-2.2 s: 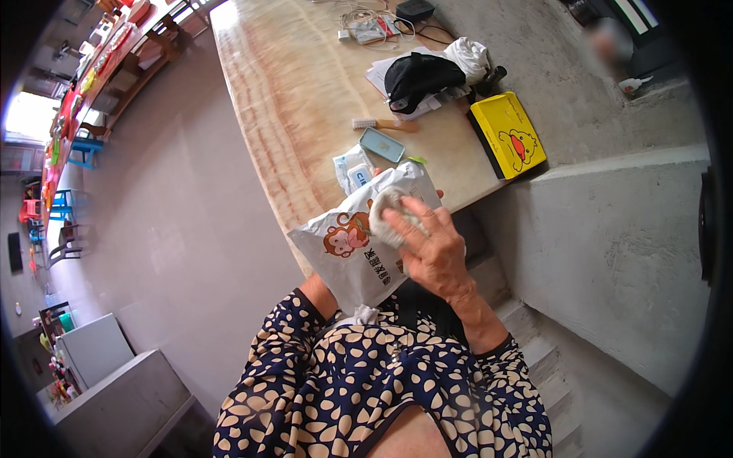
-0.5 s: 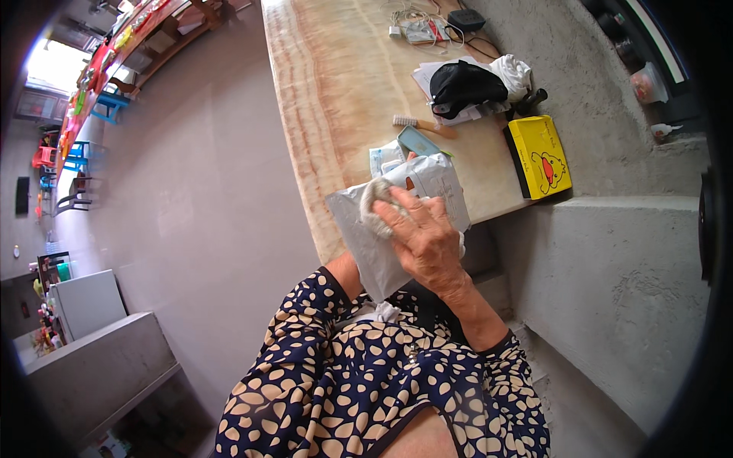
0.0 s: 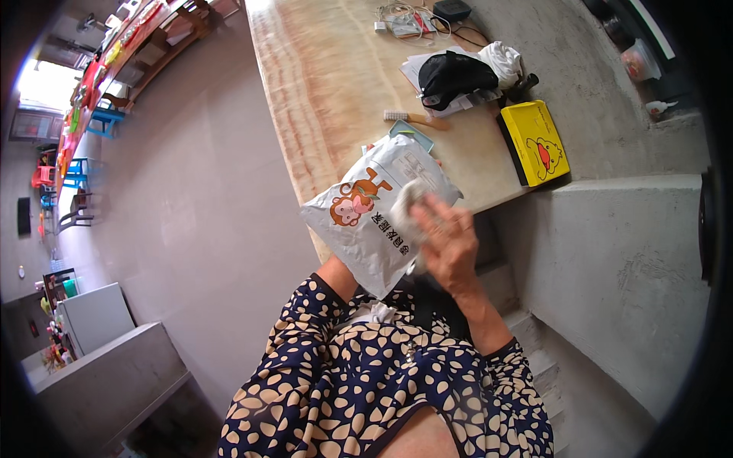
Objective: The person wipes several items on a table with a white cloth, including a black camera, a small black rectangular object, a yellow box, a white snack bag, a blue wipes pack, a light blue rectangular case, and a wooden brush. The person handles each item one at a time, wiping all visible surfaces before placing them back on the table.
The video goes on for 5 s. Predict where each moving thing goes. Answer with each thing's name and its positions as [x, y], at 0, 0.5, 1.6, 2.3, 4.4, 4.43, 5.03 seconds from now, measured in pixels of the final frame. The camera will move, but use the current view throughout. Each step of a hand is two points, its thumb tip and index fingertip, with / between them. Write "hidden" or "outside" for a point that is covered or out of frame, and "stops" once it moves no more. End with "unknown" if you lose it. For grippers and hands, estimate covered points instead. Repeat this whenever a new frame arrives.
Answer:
white snack bag with cartoon monkey: [380, 212] [381, 199] [373, 195] [373, 186] [500, 166] [507, 162] [537, 153]
white cloth: [409, 211] [403, 236] [426, 203] [419, 213] hidden hidden [462, 190]
left hand: [383, 177]/[412, 173] [374, 152]/[412, 144] [365, 138]/[410, 129] [354, 132]/[403, 122] [457, 131]/[477, 151] [461, 125]/[482, 145] [497, 142]/[494, 145]
right hand: [427, 234]/[419, 209] [413, 262]/[412, 232] [445, 230]/[445, 203] [431, 235]/[434, 203] [522, 193]/[518, 186] [527, 193]/[523, 187] [550, 179]/[542, 178]

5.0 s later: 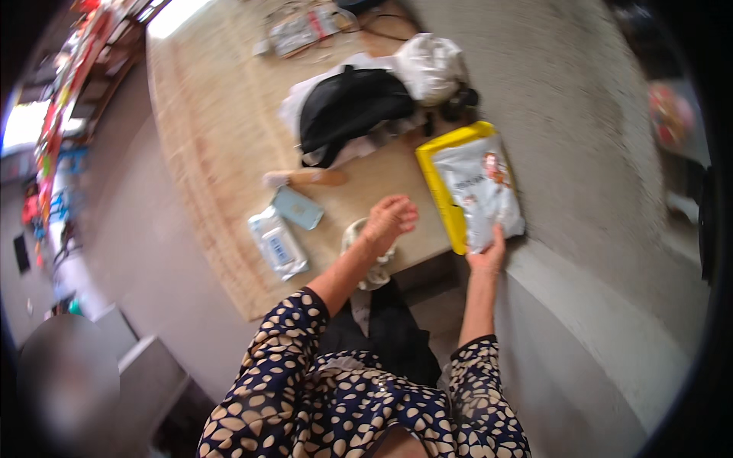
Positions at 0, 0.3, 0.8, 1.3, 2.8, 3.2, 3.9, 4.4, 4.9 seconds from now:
white cloth: [366, 256] [366, 256] [366, 256] [365, 254] [212, 338] [222, 357] [269, 382] [251, 386] [257, 382]
blue and white wipes pack: [277, 244] [277, 244] [278, 244] [265, 252] [209, 401] [207, 389] [235, 417] [241, 430] [233, 402]
left hand: [405, 200]/[408, 198] [331, 252]/[322, 250] [292, 249]/[269, 250] [294, 250]/[285, 244] [229, 320]/[259, 308] [216, 312]/[249, 311] [233, 332]/[274, 330] [247, 347]/[289, 338] [240, 327]/[275, 319]
right hand: [497, 224]/[491, 217] [502, 228]/[501, 228] [392, 259]/[414, 234] [373, 249]/[370, 229] [242, 340]/[211, 331] [244, 362]/[222, 357] [297, 378]/[268, 376] [270, 371]/[242, 370] [279, 387]/[253, 382]

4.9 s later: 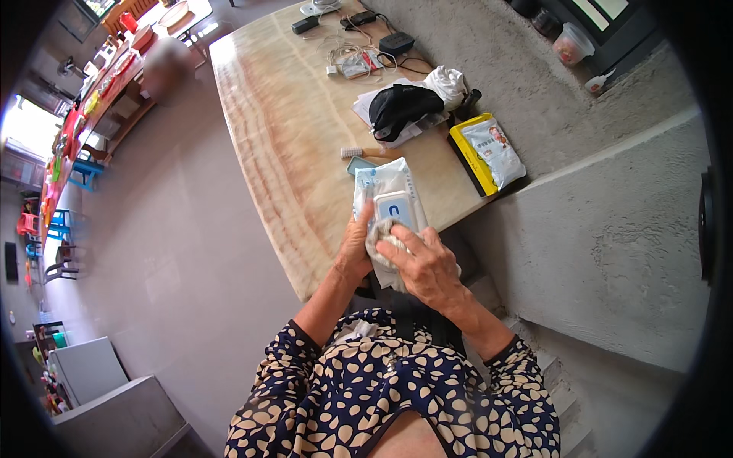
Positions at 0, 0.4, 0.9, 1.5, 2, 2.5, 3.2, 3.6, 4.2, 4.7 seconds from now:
white cloth: [386, 244] [403, 237] [396, 183] [348, 191] [326, 197] [367, 180] [353, 205] [370, 198] [388, 181] [402, 271]
blue and white wipes pack: [389, 218] [380, 211] [382, 216] [357, 242] [346, 230] [346, 230] [361, 230] [364, 244] [368, 236] [353, 229]
left hand: [365, 199]/[389, 202] [370, 201]/[372, 196] [361, 196]/[381, 197] [361, 196]/[375, 187] [341, 196]/[364, 192] [343, 201]/[370, 192] [354, 215]/[373, 206] [355, 241]/[368, 220] [348, 227]/[365, 211] [337, 215]/[354, 206]
right hand: [401, 262]/[381, 246] [417, 249]/[398, 238] [410, 206]/[404, 177] [361, 215]/[354, 186] [343, 224]/[331, 197] [374, 186]/[377, 154] [367, 226]/[361, 200] [384, 222]/[372, 194] [398, 185]/[398, 161] [419, 282]/[399, 262]

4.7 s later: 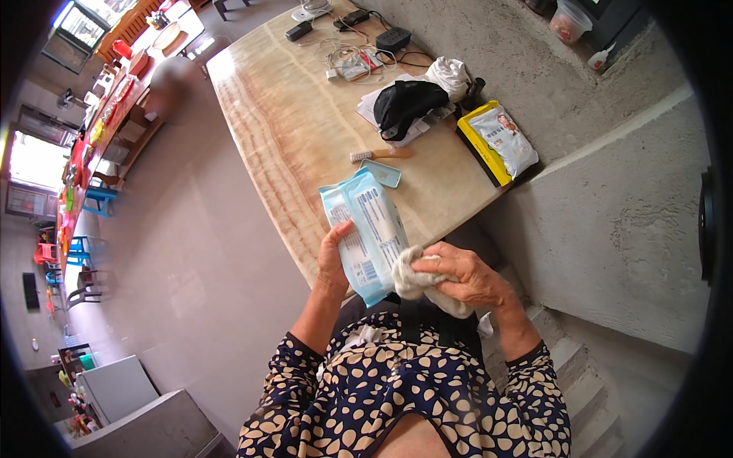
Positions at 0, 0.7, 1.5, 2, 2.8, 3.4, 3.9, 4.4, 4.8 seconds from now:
white cloth: [418, 276] [398, 272] [391, 280] [380, 212] [366, 192] [397, 200] [387, 249] [402, 250] [401, 245]
blue and white wipes pack: [366, 237] [380, 233] [367, 223] [379, 234] [389, 247] [377, 231] [353, 209] [362, 222] [375, 232]
left hand: [350, 225]/[366, 213] [362, 215]/[385, 208] [333, 201]/[364, 194] [355, 209]/[380, 200] [346, 216]/[385, 210] [373, 222]/[374, 207] [340, 201]/[344, 191] [330, 206]/[363, 199] [356, 216]/[392, 209]
right hand: [436, 285]/[414, 268] [418, 285]/[394, 275] [413, 286]/[383, 268] [388, 234]/[384, 195] [380, 209]/[360, 187] [407, 205]/[399, 174] [396, 275]/[391, 241] [416, 259]/[398, 236] [408, 222]/[391, 194]

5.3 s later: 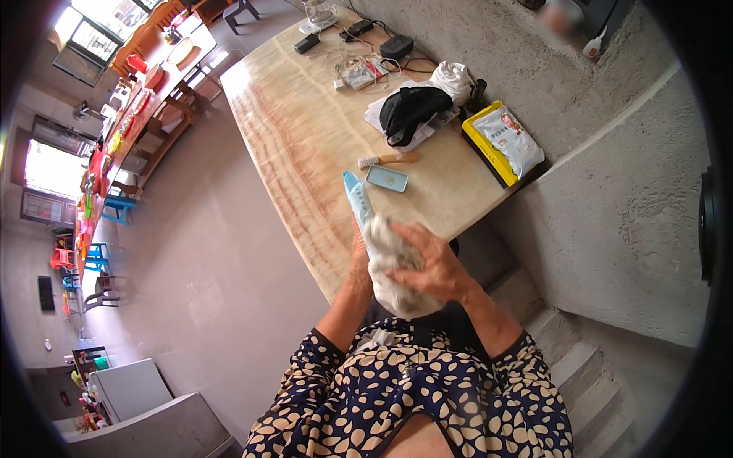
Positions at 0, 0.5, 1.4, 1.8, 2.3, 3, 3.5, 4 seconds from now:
white cloth: [396, 267] [392, 223] [377, 234] [378, 237] [400, 196] [397, 219] [403, 280] [378, 223]
blue and white wipes pack: [363, 218] [392, 261] [369, 242] [365, 234] [386, 240] [373, 228] [369, 225] [384, 248]
left hand: [359, 217]/[382, 210] [394, 227]/[402, 218] [373, 225]/[388, 217] [330, 223]/[378, 209] [367, 237]/[391, 226] [357, 217]/[378, 213] [350, 217]/[369, 214] [367, 229]/[393, 223]
right hand: [389, 277]/[388, 223] [403, 241]/[387, 219] [388, 258]/[374, 225] [384, 247]/[369, 221] [407, 215]/[396, 183] [402, 231]/[387, 203] [412, 281]/[386, 256] [396, 238]/[374, 218]

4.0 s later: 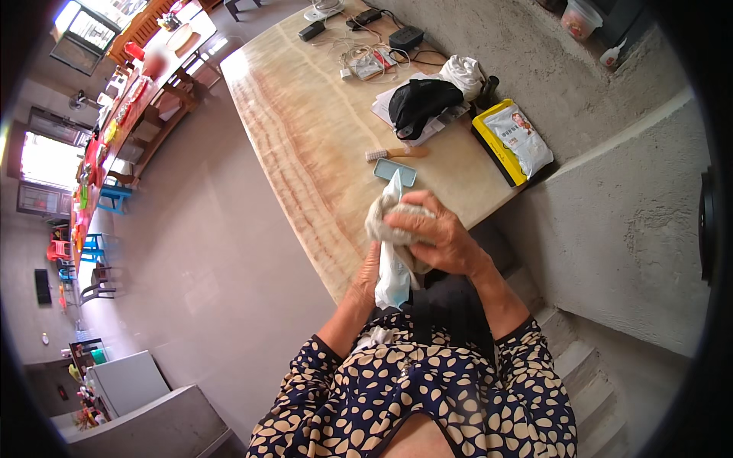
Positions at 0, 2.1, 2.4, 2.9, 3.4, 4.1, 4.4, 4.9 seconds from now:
white cloth: [395, 226] [415, 205] [442, 200] [407, 260] [411, 263] [472, 228] [496, 253] [531, 233]
blue and white wipes pack: [395, 247] [409, 244] [416, 246] [417, 236] [415, 230] [439, 209] [462, 186] [514, 146]
left hand: [379, 228]/[404, 221] [422, 258]/[402, 225] [406, 240]/[401, 221] [382, 228]/[407, 228] [378, 219]/[400, 212] [432, 199]/[426, 197] [452, 176]/[446, 175] [510, 140]/[503, 140]
right hand: [413, 240]/[392, 221] [420, 235]/[414, 196] [443, 226]/[445, 188] [426, 274]/[402, 254] [426, 280]/[404, 268] [477, 251]/[468, 225] [502, 268]/[491, 248] [535, 245]/[528, 226]

